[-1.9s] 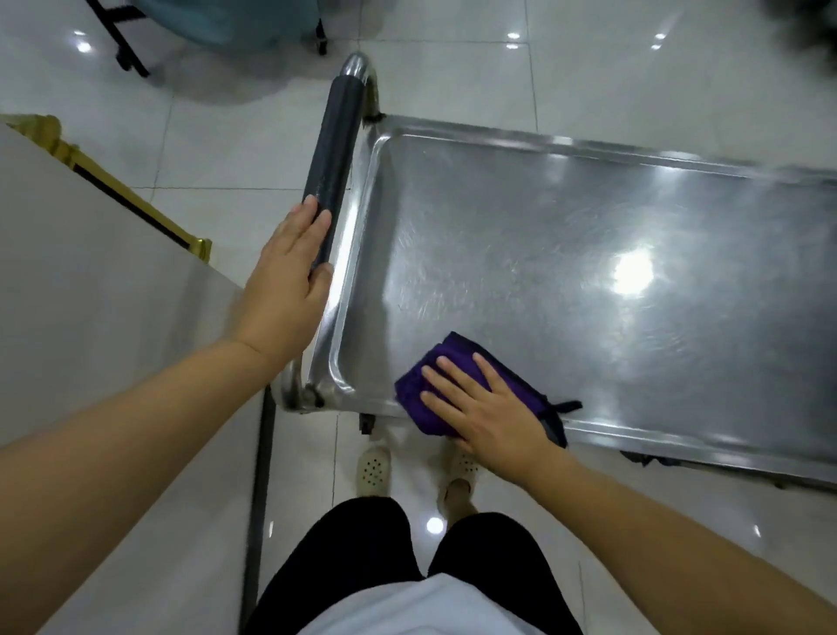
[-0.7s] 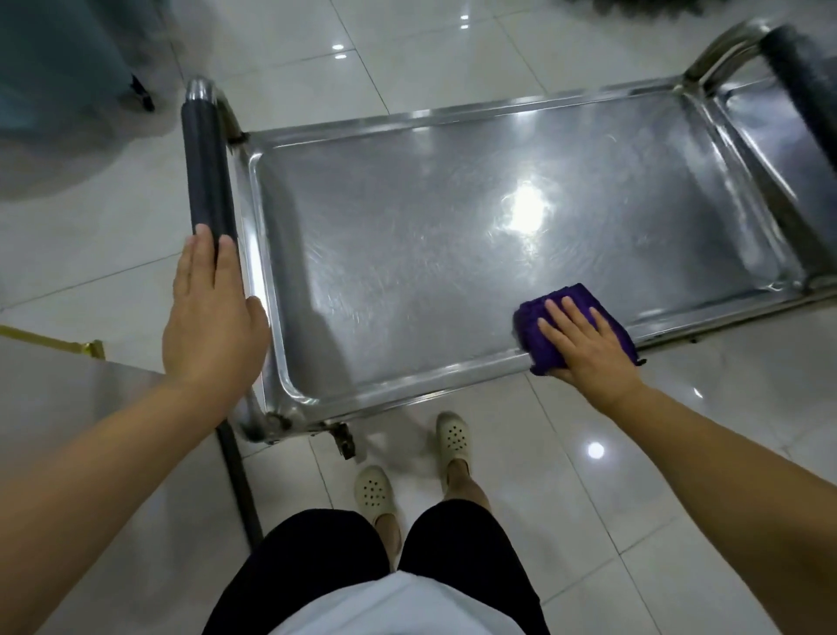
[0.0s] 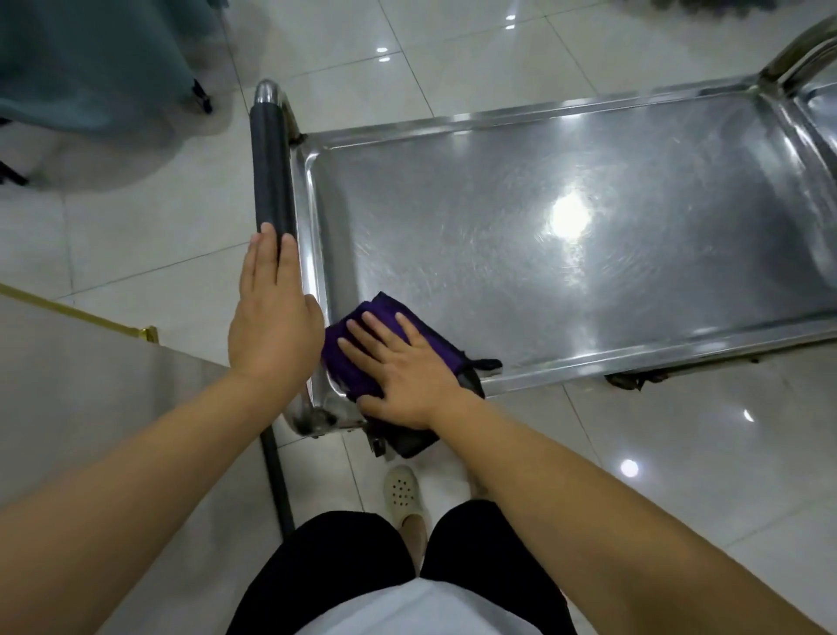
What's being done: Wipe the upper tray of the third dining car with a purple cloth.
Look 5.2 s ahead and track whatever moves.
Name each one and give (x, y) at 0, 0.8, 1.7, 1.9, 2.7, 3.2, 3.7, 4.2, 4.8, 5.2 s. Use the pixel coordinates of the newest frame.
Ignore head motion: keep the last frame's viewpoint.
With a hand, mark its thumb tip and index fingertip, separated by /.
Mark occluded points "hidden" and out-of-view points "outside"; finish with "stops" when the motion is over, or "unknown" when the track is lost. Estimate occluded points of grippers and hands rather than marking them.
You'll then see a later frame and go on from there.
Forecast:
purple cloth: (399, 371) (375, 319) (465, 231) (361, 245) (487, 176) (392, 175) (521, 157) (355, 157) (596, 124) (675, 124)
left hand: (299, 288)/(278, 226) (300, 282)/(278, 222) (304, 226)/(301, 192) (307, 221)/(302, 194) (300, 232)/(300, 204) (305, 226)/(301, 210) (403, 300)/(389, 255) (404, 309)/(393, 262) (540, 232)/(518, 177) (548, 225)/(526, 171)
right hand: (358, 395)/(344, 336) (332, 317)/(337, 272) (428, 211)/(458, 178) (316, 244)/(323, 201) (456, 160)/(484, 130) (352, 177)/(351, 142) (490, 141)/(516, 112) (308, 141)/(311, 121) (559, 98)/(566, 99) (649, 103)/(681, 81)

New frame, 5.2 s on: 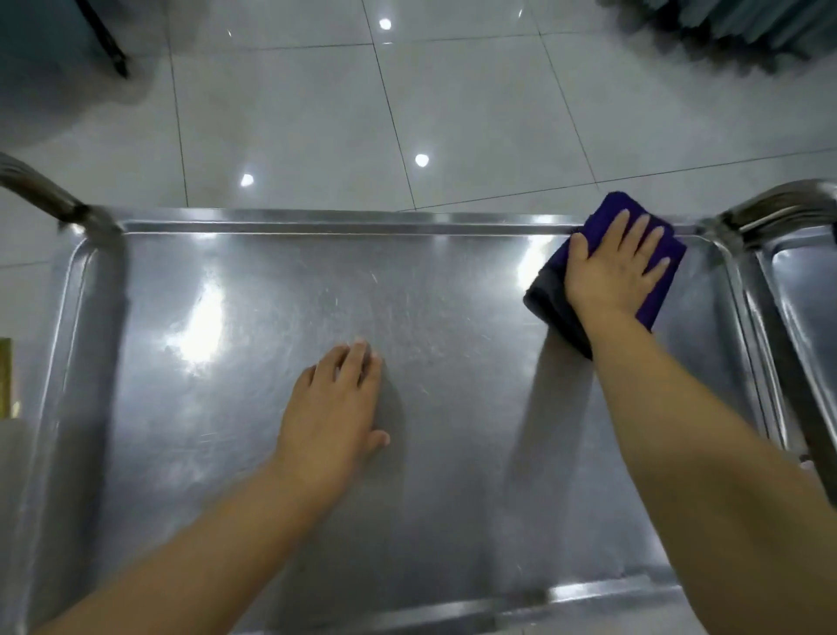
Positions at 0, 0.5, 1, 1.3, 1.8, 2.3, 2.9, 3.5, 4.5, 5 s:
purple cloth: (608, 272) (368, 306) (611, 341) (422, 361) (563, 379) (439, 444) (524, 469) (509, 512) (621, 597) (292, 610)
left hand: (398, 416)/(382, 331) (321, 513)/(310, 406) (332, 480)/(313, 387) (330, 484)/(318, 392) (332, 492)/(320, 401) (309, 510)/(305, 413) (299, 615)/(293, 516) outside/(293, 536) outside outside
right hand: (580, 240)/(626, 217) (315, 312)/(322, 252) (580, 307)/(621, 279) (366, 345)/(394, 288) (519, 358)/(545, 310) (395, 408)/(446, 364) (463, 467)/(496, 394) (446, 500)/(501, 436) (571, 584)/(623, 531) outside/(244, 616)

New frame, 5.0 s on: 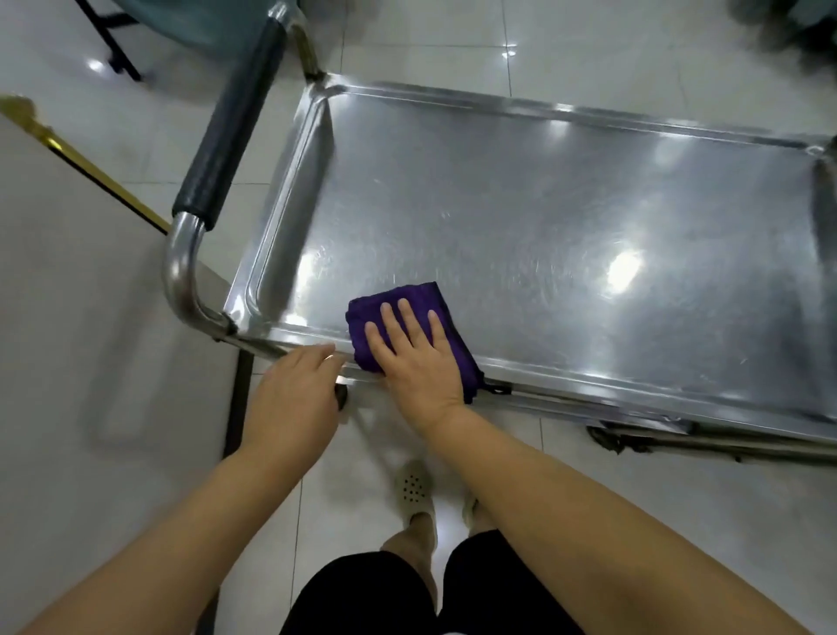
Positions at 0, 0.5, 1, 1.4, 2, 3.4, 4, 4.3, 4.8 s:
purple cloth: (412, 340) (659, 383) outside (658, 371) (810, 336) (690, 214) (744, 183) (629, 142) (793, 157)
left hand: (311, 403)/(333, 366) (468, 401)/(491, 376) (570, 401)/(574, 374) (578, 368)/(584, 350) (628, 342)/(624, 272) (627, 302)/(615, 235) (607, 235)/(598, 173) (603, 228)/(601, 166) (606, 221)/(602, 160)
right hand: (398, 382)/(382, 330) (629, 423)/(631, 365) (767, 447)/(811, 401) (620, 387)/(625, 331) (774, 300)/(832, 282) (658, 226)/(648, 179) (714, 158)/(751, 131) (598, 137)/(600, 100) (756, 125)/(766, 128)

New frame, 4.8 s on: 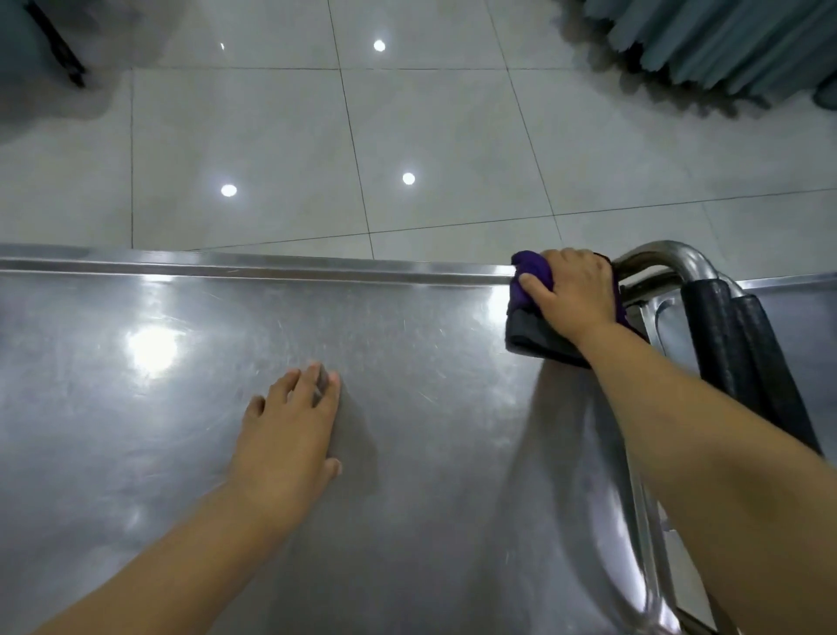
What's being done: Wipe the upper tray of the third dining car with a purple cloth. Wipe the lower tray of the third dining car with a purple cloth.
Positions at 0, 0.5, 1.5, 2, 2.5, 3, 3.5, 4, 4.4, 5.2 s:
purple cloth: (565, 306) (355, 289) (592, 391) (616, 569) outside outside (500, 581) (491, 560) (496, 456) (474, 475)
left hand: (345, 448)/(334, 358) (326, 445)/(324, 360) (341, 452)/(330, 363) (344, 474)/(336, 400) outside outside (382, 599)/(381, 579) (388, 548)/(375, 505) (392, 555)/(371, 507) (385, 546)/(366, 510)
right hand: (523, 273)/(540, 263) (296, 262)/(335, 259) (558, 368)/(593, 329) (585, 540)/(625, 485) outside/(554, 628) outside (489, 582)/(495, 569) (480, 553)/(489, 523) (476, 450)/(485, 422) (452, 471)/(455, 440)

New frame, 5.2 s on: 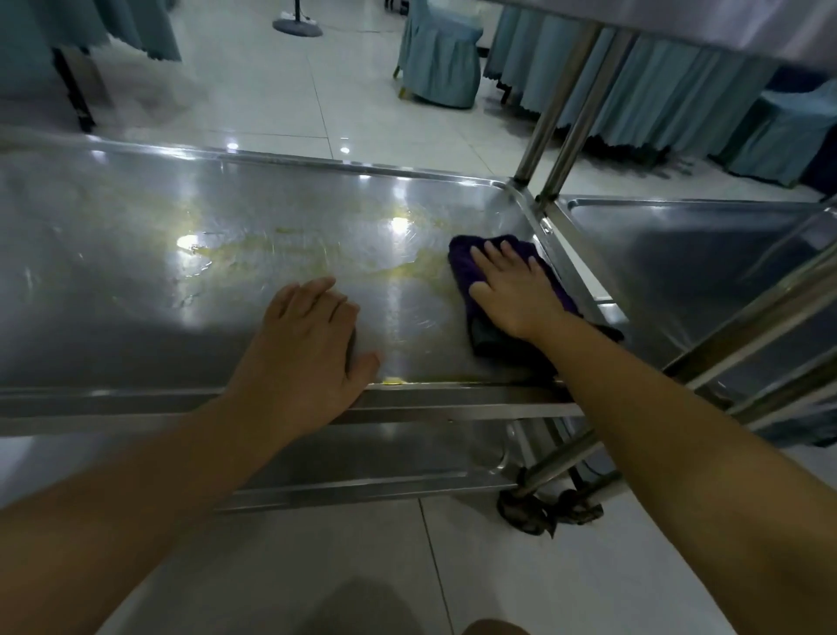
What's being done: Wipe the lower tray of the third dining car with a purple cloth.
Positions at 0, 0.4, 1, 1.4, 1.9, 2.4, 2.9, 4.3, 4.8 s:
purple cloth: (513, 296) (493, 292) (451, 245) (428, 347) (410, 241) (358, 307) (346, 257) (170, 317) (204, 247)
left hand: (374, 349)/(340, 323) (354, 343)/(331, 325) (345, 339)/(327, 333) (332, 329)/(324, 299) (152, 326)/(143, 299) (139, 319)/(135, 297) (131, 317)/(129, 298) outside outside
right hand: (477, 282)/(475, 245) (457, 279)/(457, 241) (403, 235)/(429, 206) (357, 334)/(391, 275) (358, 230)/(390, 202) (277, 303)/(312, 249) (279, 252)/(318, 215) (95, 305)/(148, 254) (133, 243)/(175, 200)

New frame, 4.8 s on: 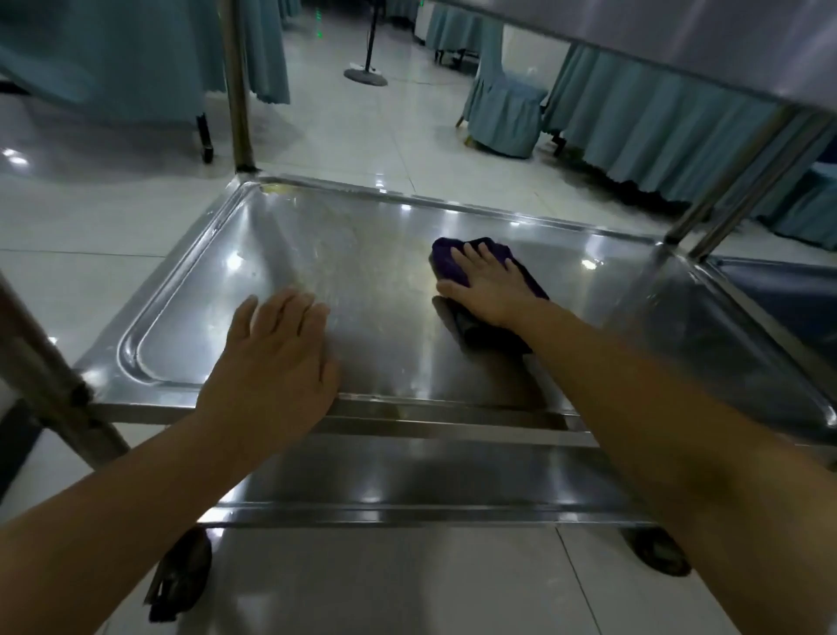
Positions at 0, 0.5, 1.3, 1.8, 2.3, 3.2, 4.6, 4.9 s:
purple cloth: (487, 291) (433, 292) (382, 353) (372, 265) (314, 344) (261, 315) (216, 294) (203, 397)
left hand: (329, 354)/(308, 323) (320, 355)/(300, 327) (261, 391)/(249, 372) (203, 410)/(193, 401) (190, 409)/(191, 399) (180, 436)/(171, 405) (170, 438)/(159, 415) outside
right hand: (440, 284)/(454, 250) (379, 290)/(396, 249) (339, 358)/(309, 315) (329, 262)/(325, 230) (263, 365)/(231, 318) (204, 317)/(172, 283) (153, 291)/(136, 268) (106, 392)/(105, 331)

